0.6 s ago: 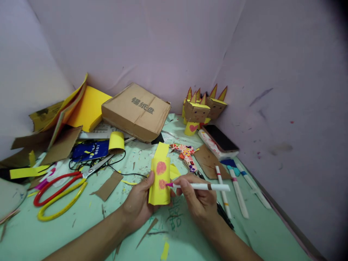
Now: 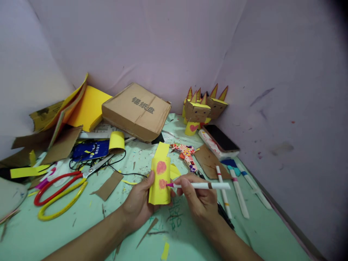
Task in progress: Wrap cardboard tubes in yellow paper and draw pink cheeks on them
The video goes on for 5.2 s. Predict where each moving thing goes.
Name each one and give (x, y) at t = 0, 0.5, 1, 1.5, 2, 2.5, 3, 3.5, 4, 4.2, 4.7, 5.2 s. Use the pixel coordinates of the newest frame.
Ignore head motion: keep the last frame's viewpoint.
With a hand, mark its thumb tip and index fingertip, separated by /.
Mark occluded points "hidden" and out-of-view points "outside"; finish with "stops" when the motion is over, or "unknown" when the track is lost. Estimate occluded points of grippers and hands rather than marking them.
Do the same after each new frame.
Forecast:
yellow tube with pink spots: (160, 181) (160, 181) (160, 181) (161, 183) (163, 186) (175, 175) (175, 175) (176, 177) (176, 179) (175, 182) (169, 190) (165, 188)
white marker with pink tip: (198, 186) (199, 186) (196, 187) (193, 192) (190, 176) (197, 175) (197, 177) (196, 181) (203, 176) (199, 172) (194, 176) (193, 175)
short plain yellow tube: (117, 141) (117, 141) (117, 141) (117, 141) (117, 141) (114, 142) (117, 145) (157, 179) (146, 168) (120, 153) (118, 149) (118, 149)
left hand: (157, 171)/(169, 175) (157, 171)/(169, 174) (156, 171)/(169, 175) (156, 171)/(171, 177) (163, 176)/(170, 172) (116, 140)/(107, 134) (120, 154)/(115, 145) (158, 191)/(157, 177) (146, 178)/(143, 172) (123, 155)/(116, 163) (162, 174)/(179, 188) (160, 175)/(171, 183)
right hand: (182, 181)/(174, 187) (182, 181)/(175, 188) (179, 183)/(173, 192) (176, 191)/(167, 194) (175, 176)/(176, 163) (175, 177)/(183, 158) (176, 175)/(185, 159) (173, 180)/(184, 162) (180, 174)/(189, 159) (183, 168)/(186, 158) (176, 173)/(177, 166) (179, 169)/(181, 161)

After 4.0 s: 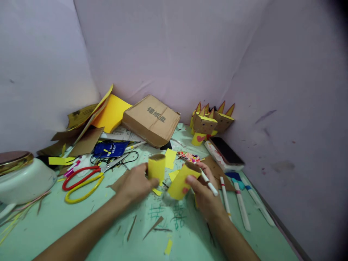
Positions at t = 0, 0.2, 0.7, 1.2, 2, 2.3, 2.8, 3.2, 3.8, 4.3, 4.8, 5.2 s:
yellow tube with pink spots: (183, 181) (182, 184) (176, 190) (173, 188) (171, 186) stops
white marker with pink tip: (208, 181) (205, 178) (199, 180) (198, 179) (206, 187) (215, 187) (210, 191) (202, 192) (202, 188) stops
short plain yellow tube: (157, 169) (135, 153) (134, 150) stops
left hand: (156, 178)/(153, 172) (138, 155)/(131, 162) (171, 176)/(185, 189) (169, 176)/(178, 184) (169, 176)/(174, 178) (165, 174)/(171, 176) (167, 175)/(172, 176) stops
right hand: (188, 176)/(196, 165) (191, 171)/(193, 164) (184, 175)/(185, 170) (187, 172)/(188, 166) (197, 180)/(188, 179) (206, 179)/(193, 183) (197, 183)/(188, 188) (188, 186)/(182, 194) (190, 183)/(182, 189) (190, 183)/(183, 191) (190, 184)/(183, 192) (192, 182)/(184, 188)

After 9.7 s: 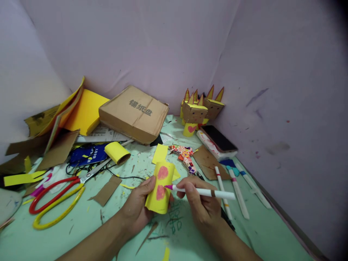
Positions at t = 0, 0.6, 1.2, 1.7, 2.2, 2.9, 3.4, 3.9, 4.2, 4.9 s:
left hand: (158, 176)/(165, 178) (157, 177)/(164, 178) (156, 175)/(165, 176) (156, 175)/(164, 174) stops

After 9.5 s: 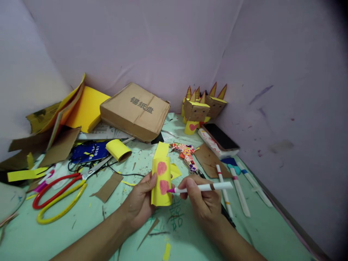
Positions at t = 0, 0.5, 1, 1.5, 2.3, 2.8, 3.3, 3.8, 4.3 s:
yellow tube with pink spots: (162, 182) (160, 185) (162, 187) (162, 186) (161, 187) (161, 187) (161, 187) (161, 186) (162, 189)
right hand: (186, 180)/(178, 193) (188, 182)/(179, 190) (182, 184)/(175, 192) (180, 185)/(173, 193) (184, 183)/(177, 193) (182, 184)/(174, 194) (182, 183)/(174, 194) (179, 187)/(172, 195) (184, 185)/(176, 189)

